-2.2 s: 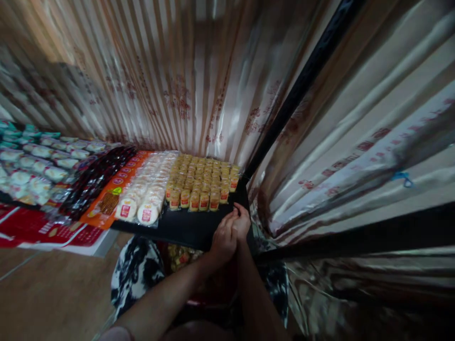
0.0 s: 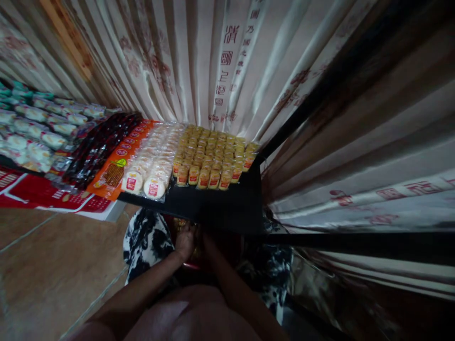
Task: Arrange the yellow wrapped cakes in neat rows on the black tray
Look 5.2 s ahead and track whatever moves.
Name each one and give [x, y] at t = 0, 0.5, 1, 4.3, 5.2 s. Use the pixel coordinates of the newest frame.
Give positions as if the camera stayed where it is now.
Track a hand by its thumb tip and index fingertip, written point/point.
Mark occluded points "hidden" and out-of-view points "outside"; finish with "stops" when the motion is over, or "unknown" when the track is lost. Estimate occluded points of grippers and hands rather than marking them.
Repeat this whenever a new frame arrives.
yellow wrapped cake: hidden [192, 235] [219, 219] [249, 162] [248, 167]
left hand: [192, 236]/[197, 228] [184, 247]/[187, 230] [215, 232]/[213, 224] [257, 174]/[251, 171] [220, 239]/[227, 239]

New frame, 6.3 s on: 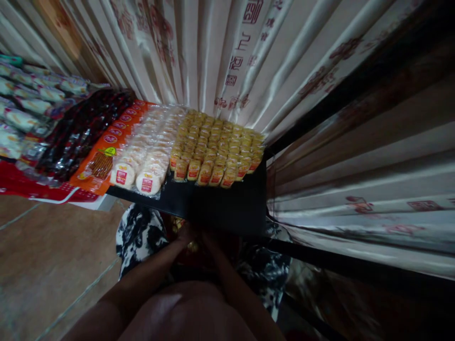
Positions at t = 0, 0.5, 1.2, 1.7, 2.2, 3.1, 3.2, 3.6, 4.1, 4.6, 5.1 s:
yellow wrapped cake: hidden hidden [210, 233] [232, 209] [262, 182] [252, 169] stops
left hand: [203, 223]/[202, 222] [192, 232]/[197, 226] [208, 241]/[205, 222] [233, 218]/[246, 203] [263, 202]/[264, 187] [255, 189]/[256, 179] [255, 189]/[256, 179] [256, 194]/[256, 183] [212, 242]/[221, 239] unknown
right hand: [198, 225]/[195, 228] [201, 235]/[199, 229] [223, 244]/[212, 239] [235, 220]/[239, 206] [261, 188]/[265, 182] [254, 179]/[257, 168] [254, 179]/[257, 169] [256, 184]/[262, 172] [220, 240]/[214, 229] [191, 240]/[188, 235] [194, 234]/[191, 229]

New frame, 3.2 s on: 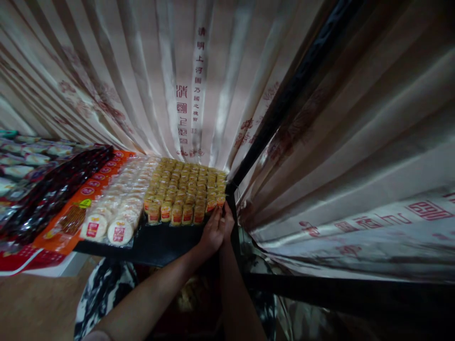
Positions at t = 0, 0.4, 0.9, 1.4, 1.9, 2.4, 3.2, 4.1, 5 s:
yellow wrapped cake: hidden hidden hidden hidden hidden [167, 278] [179, 272] [225, 218] [212, 212]
left hand: [222, 221]/[223, 211] [222, 226]/[223, 215] [184, 289]/[194, 283] unknown
right hand: [221, 211]/[224, 201] [223, 216]/[228, 203] [193, 285]/[187, 272] [169, 294]/[165, 288] [173, 286]/[171, 279] [178, 283]/[176, 274] [187, 280]/[191, 257] [225, 220]/[232, 211] [214, 216]/[220, 206]

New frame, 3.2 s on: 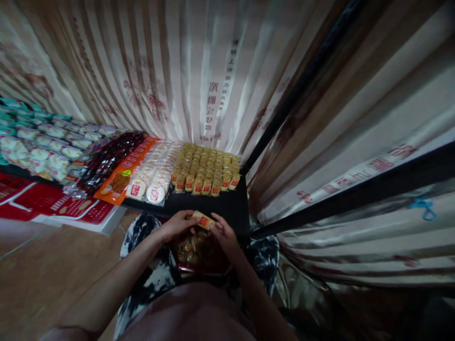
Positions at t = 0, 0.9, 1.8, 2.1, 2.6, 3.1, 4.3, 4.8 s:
yellow wrapped cake: [203, 221] [239, 190] [228, 187] stops
left hand: [202, 218]/[202, 220] [231, 199]/[236, 197] [227, 198]/[230, 194] [227, 197]/[228, 192] [225, 196]/[229, 193] [207, 243]/[213, 243] unknown
right hand: [211, 224]/[211, 214] [239, 190]/[245, 186] [230, 189]/[234, 183] [230, 189]/[232, 184] [231, 192]/[232, 186] [210, 232]/[206, 229] unknown

